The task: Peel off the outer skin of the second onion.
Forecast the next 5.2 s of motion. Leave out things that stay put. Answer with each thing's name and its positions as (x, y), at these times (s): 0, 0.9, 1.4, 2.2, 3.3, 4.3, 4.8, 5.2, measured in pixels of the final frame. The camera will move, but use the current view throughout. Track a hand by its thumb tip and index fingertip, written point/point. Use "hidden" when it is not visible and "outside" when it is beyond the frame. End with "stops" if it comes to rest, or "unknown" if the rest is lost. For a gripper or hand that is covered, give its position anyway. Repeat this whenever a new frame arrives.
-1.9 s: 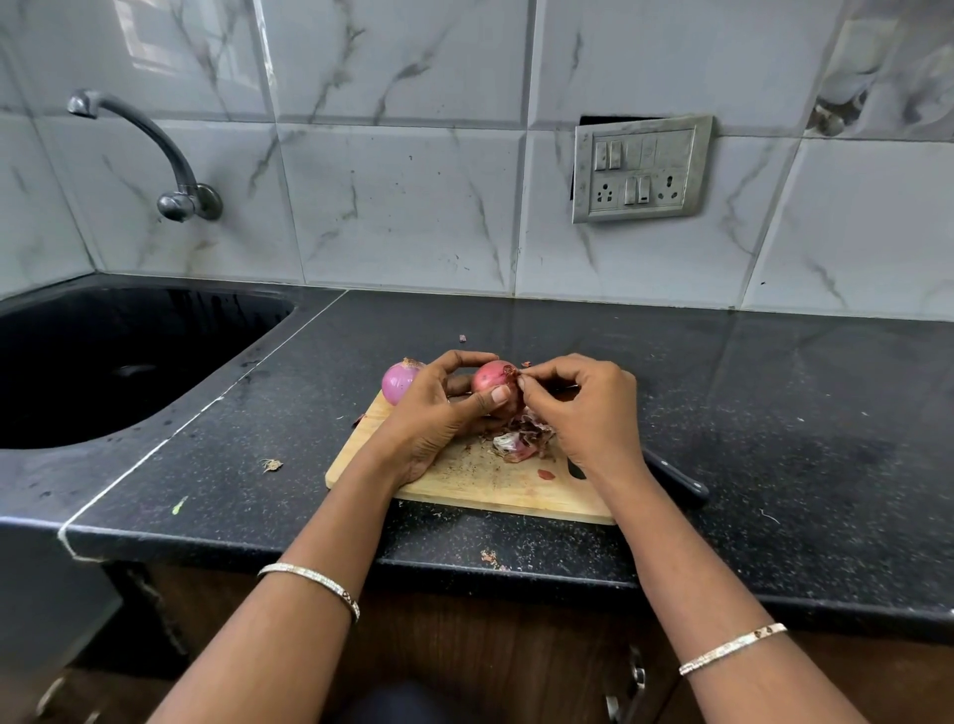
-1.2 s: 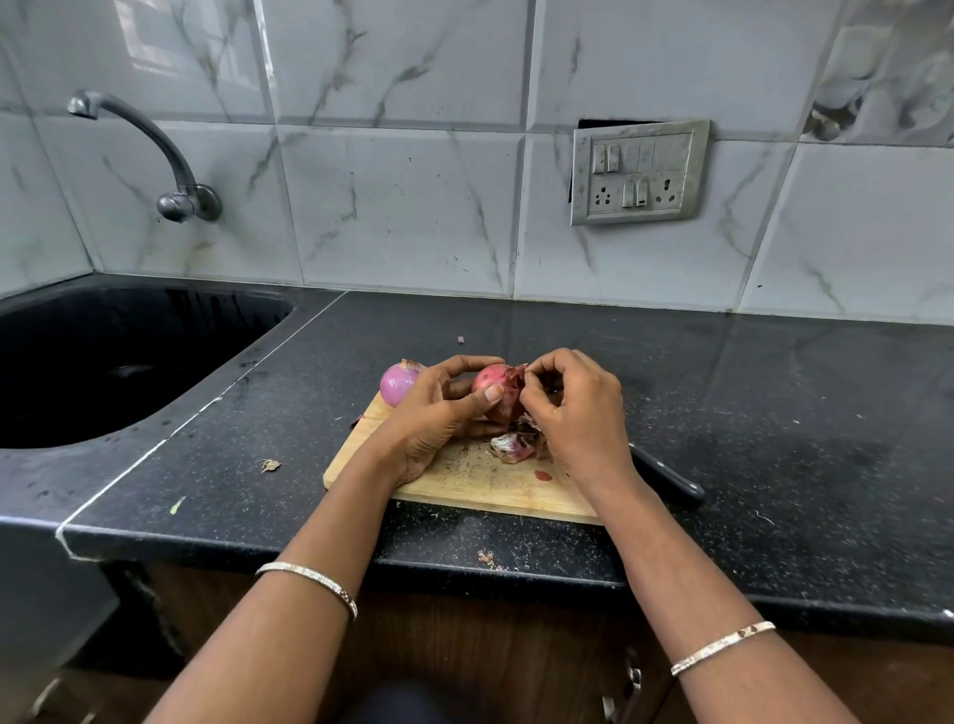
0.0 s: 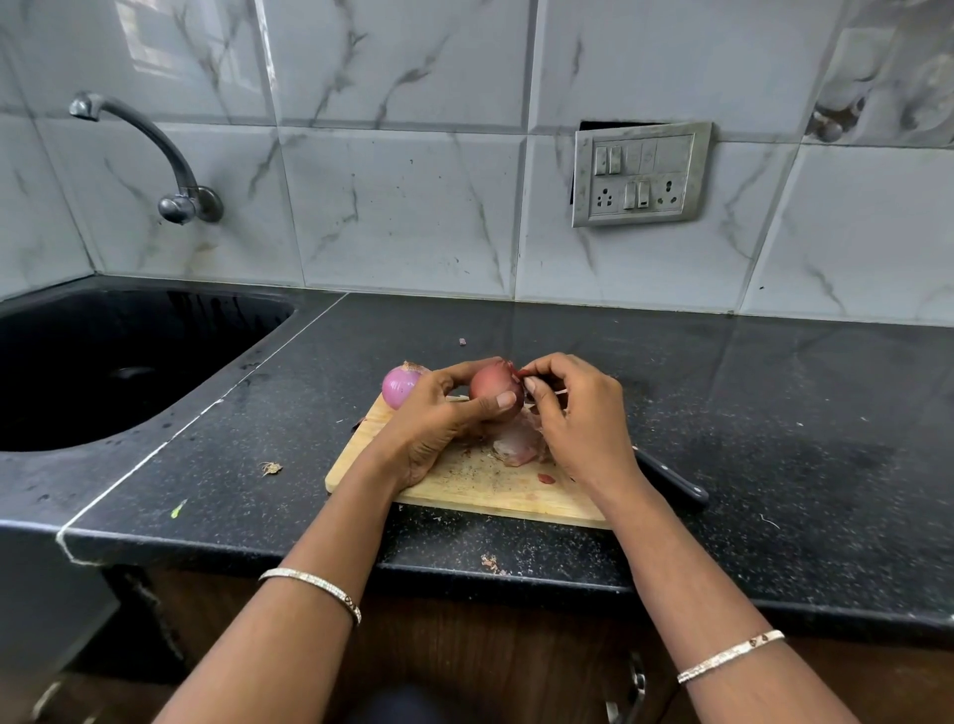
left hand: (513, 399)/(509, 367) (519, 406)/(511, 375) (499, 405)/(506, 379) (506, 405)/(503, 373) (505, 421)/(493, 359) (519, 431)/(497, 364) stops
right hand: (533, 380)/(523, 377) (538, 368)/(533, 368) (555, 367)/(549, 365) (564, 367)/(558, 365) (569, 374)/(569, 382) (512, 378)/(512, 370) (519, 384)/(518, 369) (526, 387)/(520, 384)

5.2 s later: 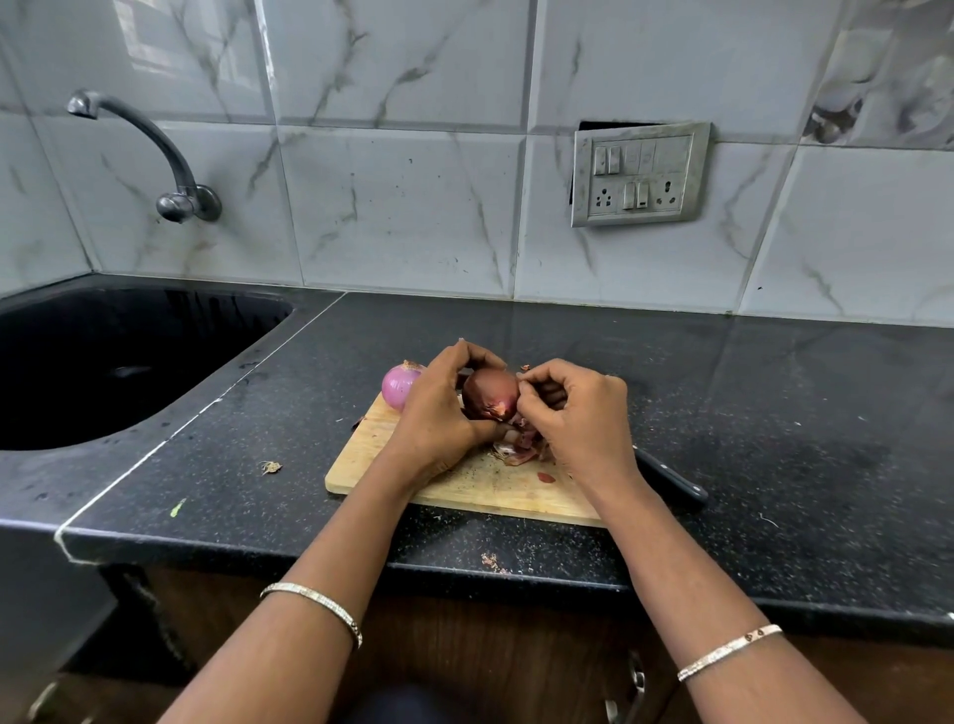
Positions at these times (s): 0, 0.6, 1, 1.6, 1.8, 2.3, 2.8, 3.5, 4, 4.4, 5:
left hand: (519, 433)/(495, 365) (523, 418)/(488, 360) (517, 415)/(492, 362) (521, 426)/(489, 365) (525, 422)/(489, 362) (516, 415)/(489, 361) (523, 415)/(499, 363) (496, 379)/(491, 355) (509, 409)/(492, 356) (512, 422)/(489, 363) (502, 395)/(485, 356)
right hand: (526, 386)/(520, 383) (551, 375)/(547, 373) (506, 379)/(512, 374) (525, 385)/(520, 384) (533, 380)/(531, 380) (553, 376)/(551, 377) (516, 387)/(507, 372) (540, 380)/(530, 381) (509, 380)/(512, 374) (518, 392)/(511, 378) (537, 380)/(526, 371)

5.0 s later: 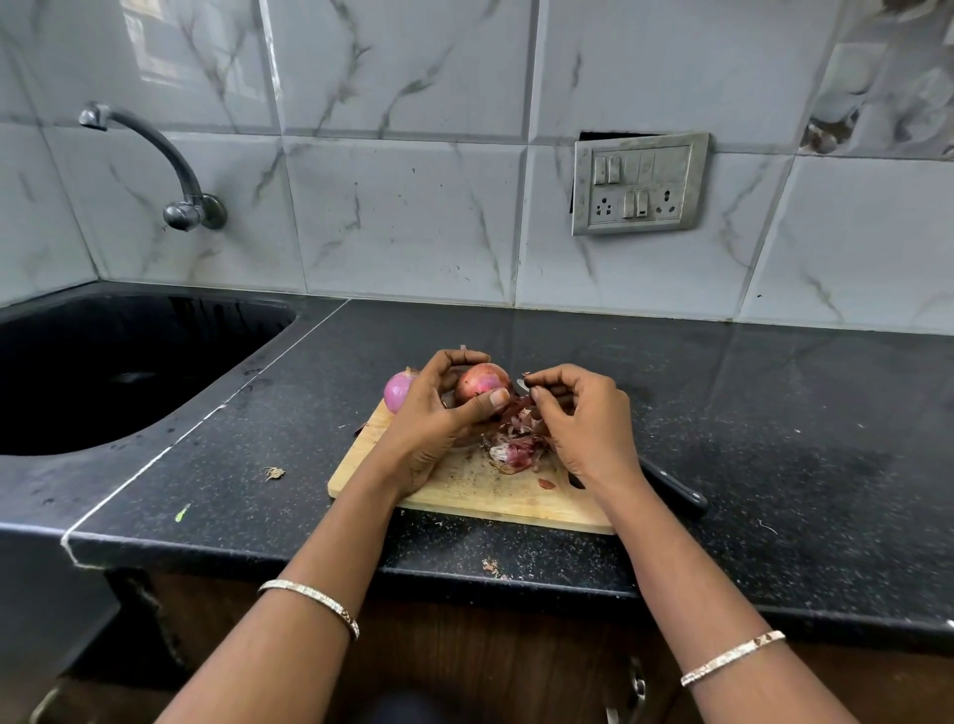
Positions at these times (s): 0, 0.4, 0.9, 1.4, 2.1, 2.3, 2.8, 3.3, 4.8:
left hand: (503, 402)/(486, 363) (488, 373)/(484, 370) (460, 349)/(481, 371) (467, 356)/(486, 372) (467, 354)/(494, 369) (471, 361)/(493, 370) (462, 366)/(488, 365) (466, 371)/(485, 373) (472, 354)/(498, 369)
right hand: (538, 387)/(526, 378) (549, 382)/(537, 375) (560, 385)/(548, 377) (478, 416)/(501, 368) (514, 400)/(516, 387) (520, 397)/(518, 386) (542, 387)/(540, 379) (487, 414)/(502, 390) (523, 400)/(521, 381)

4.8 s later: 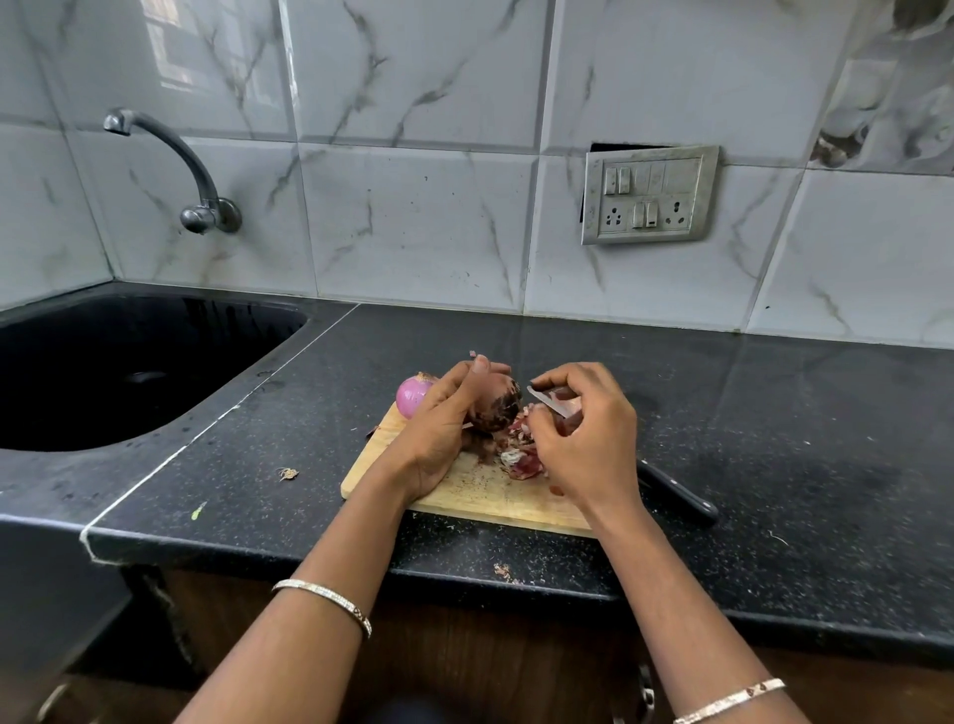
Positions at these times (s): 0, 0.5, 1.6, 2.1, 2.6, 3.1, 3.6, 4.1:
left hand: (486, 360)/(510, 375) (501, 381)/(518, 370) (509, 393)/(520, 380) (497, 397)/(516, 385) (500, 399)/(514, 380) (500, 406)/(511, 379) stops
right hand: (535, 406)/(534, 388) (519, 402)/(522, 389) (528, 403)/(524, 395) (550, 396)/(549, 395) (517, 400)/(524, 388) (530, 409)/(524, 388) (520, 403)/(519, 396) (517, 401)/(511, 405)

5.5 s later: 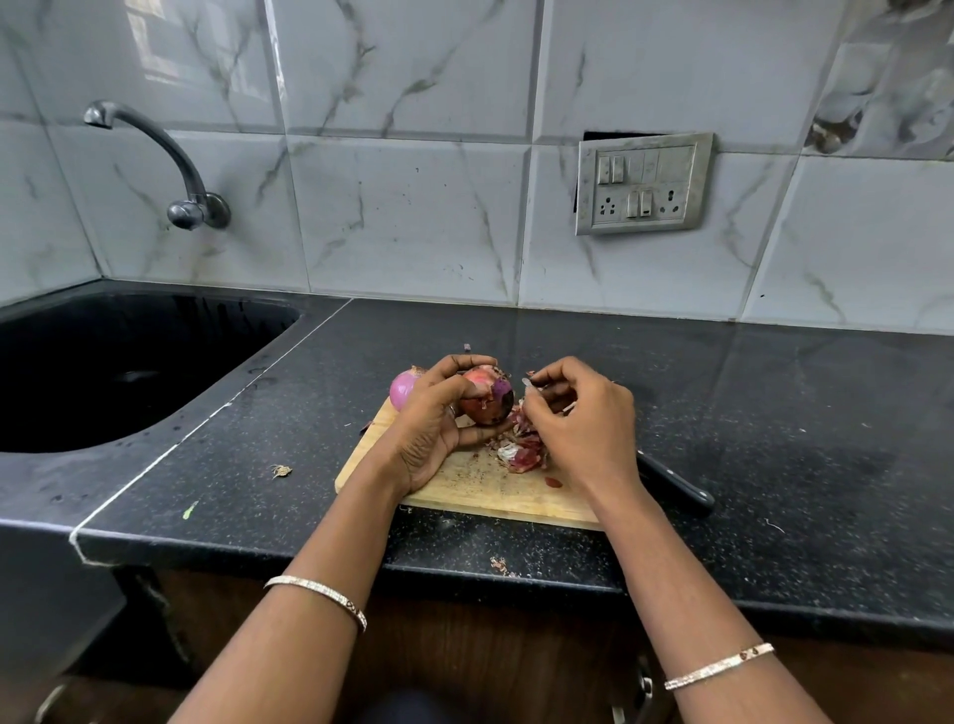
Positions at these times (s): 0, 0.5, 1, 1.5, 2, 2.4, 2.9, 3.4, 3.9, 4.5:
left hand: (485, 395)/(496, 370) (489, 390)/(491, 364) (489, 396)/(487, 365) (488, 398)/(484, 363) (494, 403)/(486, 366) (493, 403)/(487, 369) (481, 389)/(503, 371) (475, 374)/(495, 369) (484, 365)/(497, 369) (486, 362)/(500, 373)
right hand: (528, 391)/(530, 379) (510, 388)/(508, 383) (511, 391)/(505, 397) (512, 391)/(507, 382) (513, 394)/(507, 391) (515, 396)/(513, 397) (542, 381)/(542, 383) (523, 383)/(523, 376) (503, 391)/(504, 380) (505, 397)/(504, 383)

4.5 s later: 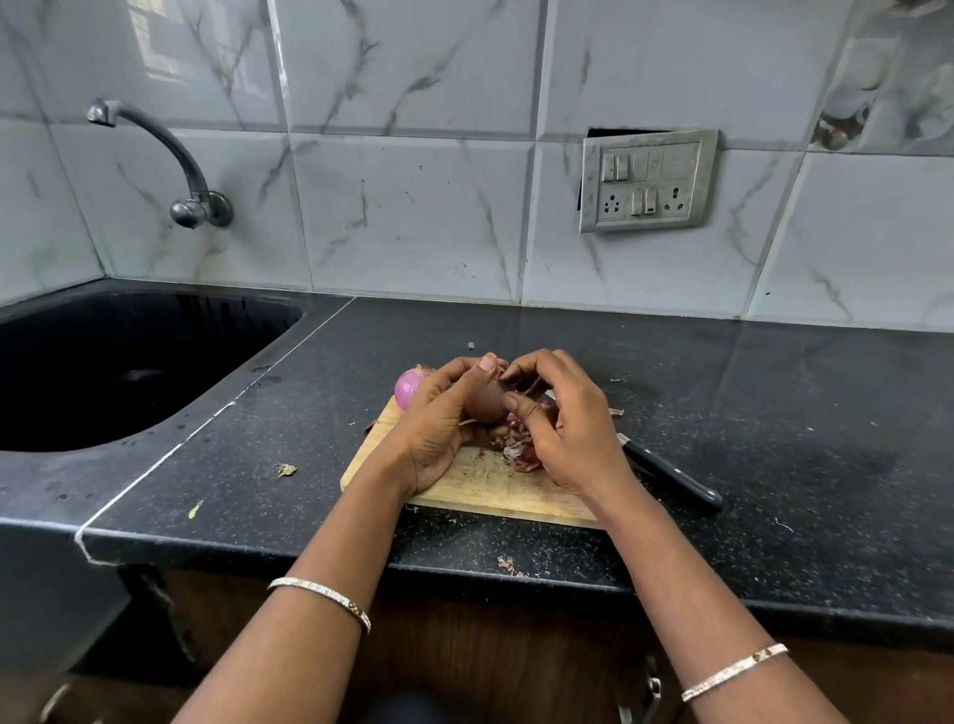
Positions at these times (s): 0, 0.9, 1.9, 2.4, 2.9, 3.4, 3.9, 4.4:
left hand: (492, 361)/(506, 371) (496, 362)/(508, 375) (493, 362)/(504, 380) (496, 364)/(508, 380) (485, 356)/(503, 374) (479, 353)/(495, 374) (476, 355)/(502, 370) (468, 353)/(500, 379)

